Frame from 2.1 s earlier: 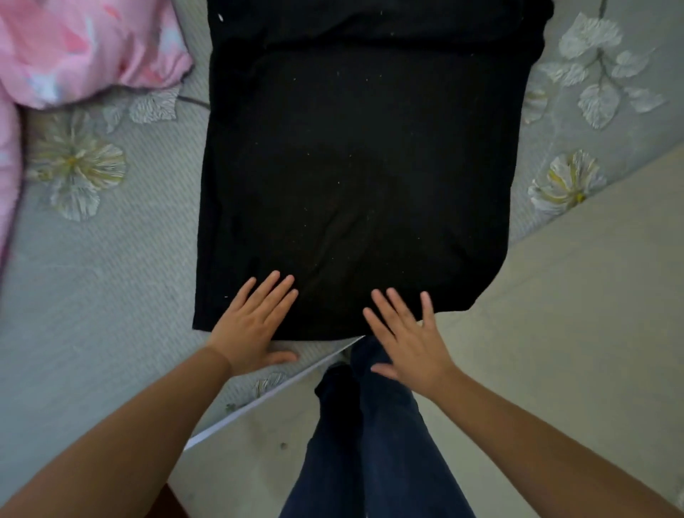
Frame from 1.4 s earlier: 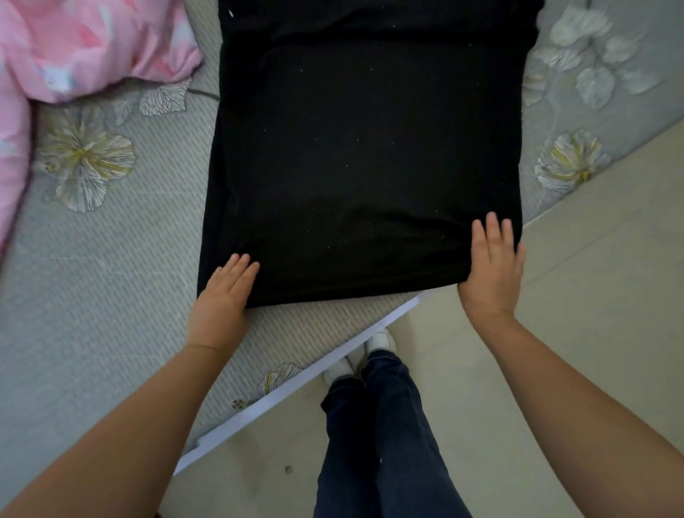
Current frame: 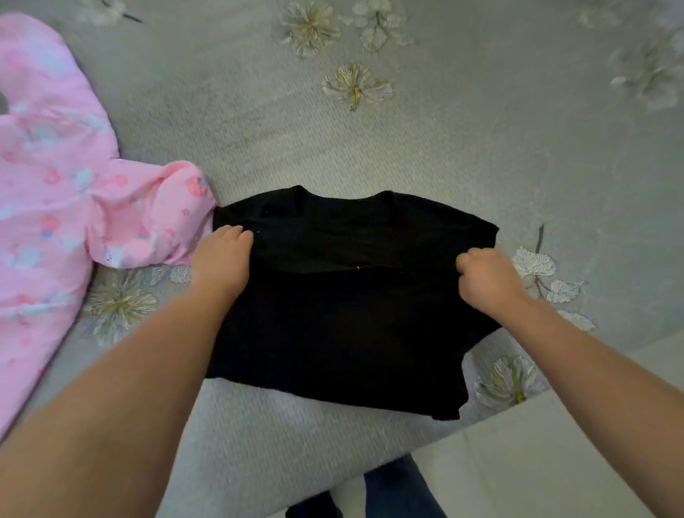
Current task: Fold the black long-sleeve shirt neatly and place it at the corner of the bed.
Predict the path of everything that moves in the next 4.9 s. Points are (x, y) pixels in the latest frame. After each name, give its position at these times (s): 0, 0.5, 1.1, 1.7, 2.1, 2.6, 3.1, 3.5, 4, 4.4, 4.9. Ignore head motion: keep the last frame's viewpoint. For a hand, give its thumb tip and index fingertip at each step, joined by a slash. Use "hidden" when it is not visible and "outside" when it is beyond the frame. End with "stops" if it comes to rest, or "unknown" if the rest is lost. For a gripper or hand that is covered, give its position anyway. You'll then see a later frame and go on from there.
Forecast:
black long-sleeve shirt: (347, 304) (347, 302) (340, 280) (323, 269) (330, 275) (340, 275) (337, 278) (329, 252) (420, 302) (429, 286) (395, 281)
left hand: (232, 251)/(240, 236) (223, 260)/(230, 249) (288, 230)/(284, 204) (341, 343)/(329, 305) (340, 341)/(330, 303) (325, 359)/(313, 302) (307, 330)/(308, 300) (456, 265)/(495, 245) (508, 223)/(522, 218) (439, 205)/(451, 191) (295, 304)/(319, 270)
right hand: (468, 275)/(464, 270) (447, 271)/(451, 269) (428, 237)/(440, 214) (462, 367)/(453, 356) (499, 388)/(486, 374) (471, 348)/(479, 345) (464, 327)/(467, 339) (473, 337)/(468, 343) (568, 323)/(561, 324) (532, 318)/(530, 308) (335, 393)/(362, 374)

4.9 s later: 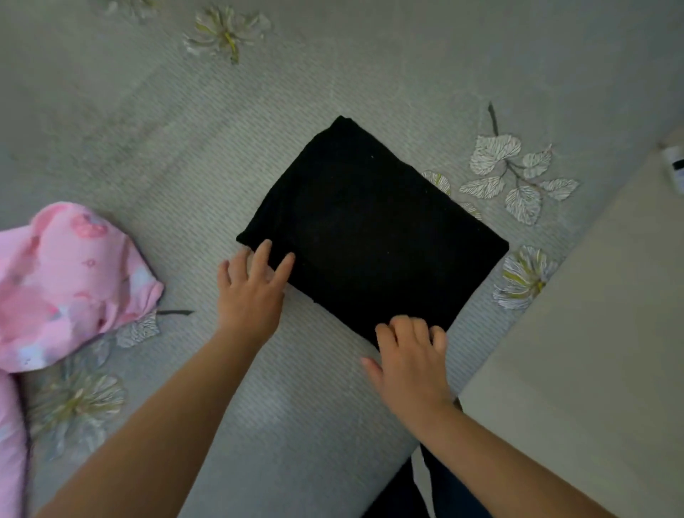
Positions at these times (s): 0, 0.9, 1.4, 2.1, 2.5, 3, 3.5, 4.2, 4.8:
black long-sleeve shirt: (369, 230) (447, 193) hidden hidden hidden hidden hidden hidden outside
left hand: (276, 305)/(283, 256) (389, 193)/(408, 147) unknown
right hand: (362, 375)/(381, 342) (507, 244)/(498, 178) unknown

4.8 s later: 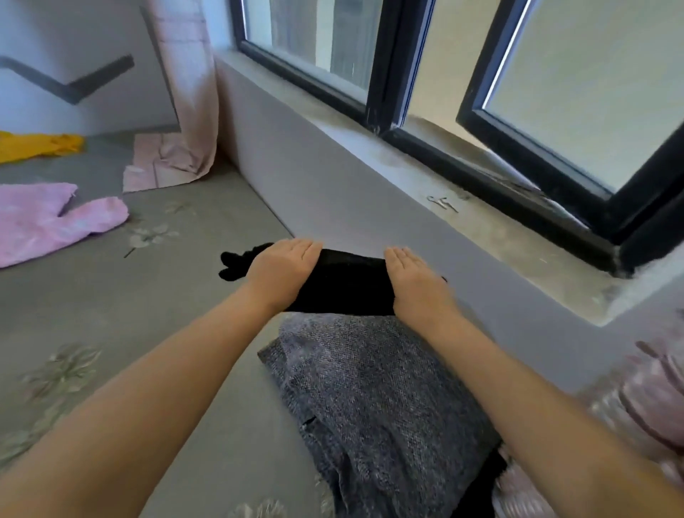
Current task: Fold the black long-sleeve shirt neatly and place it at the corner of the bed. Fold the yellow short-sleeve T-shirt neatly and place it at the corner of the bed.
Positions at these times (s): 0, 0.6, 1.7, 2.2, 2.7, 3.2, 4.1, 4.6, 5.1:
black long-sleeve shirt: (344, 283) (396, 340) hidden hidden hidden hidden hidden hidden hidden
left hand: (290, 279)/(305, 253) (321, 362)/(358, 339) unknown
right hand: (401, 286)/(386, 240) (357, 418)/(383, 376) unknown

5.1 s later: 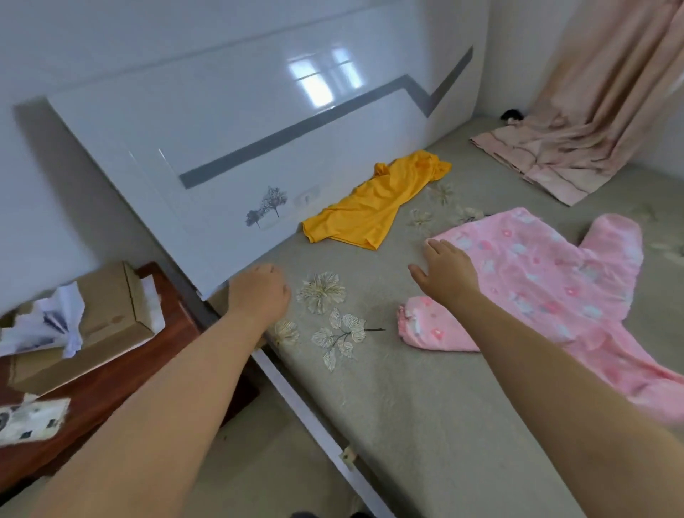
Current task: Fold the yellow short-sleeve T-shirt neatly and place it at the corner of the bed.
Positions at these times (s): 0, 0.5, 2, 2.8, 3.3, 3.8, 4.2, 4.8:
yellow short-sleeve T-shirt: (374, 201) (374, 201) (372, 340) (361, 384) (361, 377) (422, 279) (566, 271) outside
left hand: (282, 277)/(272, 276) (314, 246)/(311, 244) (345, 345)/(343, 325) (373, 298)/(374, 288) (368, 256)/(368, 259) (440, 102)/(439, 111) outside unknown
right hand: (412, 261)/(424, 244) (368, 240)/(376, 238) (395, 346)/(407, 332) (414, 310)/(412, 306) (415, 276)/(413, 272) (578, 145)/(572, 144) outside unknown

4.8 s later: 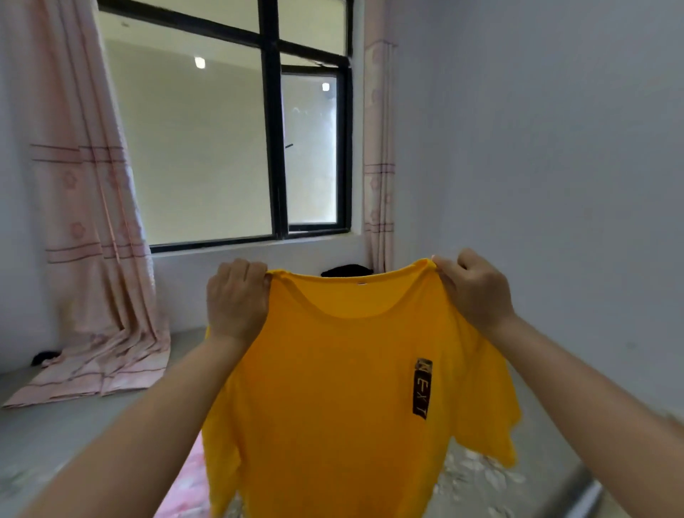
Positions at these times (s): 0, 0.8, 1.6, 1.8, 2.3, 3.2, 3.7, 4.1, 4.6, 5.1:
yellow short-sleeve T-shirt: (342, 438) (414, 409) (394, 428) (398, 431) (394, 437) (397, 421) (396, 435) (398, 418) (394, 440) (395, 439)
left hand: (266, 276)/(257, 284) (362, 338)/(357, 345) (347, 369)/(341, 364) (382, 393)/(370, 384) (407, 407)/(390, 406) (405, 411)/(390, 414) (405, 413)/(390, 415) (405, 412)/(390, 415) (406, 412)/(390, 412) (405, 415)/(390, 407)
right hand: (434, 268)/(441, 271) (454, 340)/(447, 331) (404, 357)/(400, 352) (423, 374)/(424, 372) (436, 397)/(438, 398) (449, 379)/(458, 371) (459, 388)/(465, 392) (426, 397)/(425, 392) (428, 420)/(421, 416) (426, 420)/(424, 420)

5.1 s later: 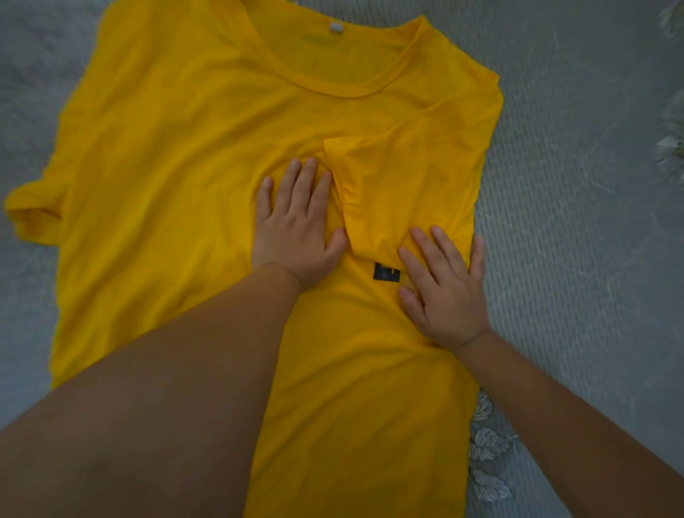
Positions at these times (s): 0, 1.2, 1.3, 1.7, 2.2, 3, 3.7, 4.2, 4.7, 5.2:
yellow short-sleeve T-shirt: (273, 283) (233, 292) (241, 289) (263, 280) (278, 281) (294, 295) (295, 297) (284, 334) (260, 395) (254, 405)
left hand: (344, 224)/(322, 163) (10, 210)/(29, 227) outside/(4, 261) (67, 102)/(60, 97) outside (129, 194)/(98, 128) (82, 435)/(57, 398) outside outside outside
right hand: (393, 273)/(399, 244) (205, 234)/(239, 203) (204, 234)/(238, 203) (206, 230)/(233, 193) (205, 230)/(222, 184) (216, 218)/(243, 200) outside/(285, 468) outside outside outside

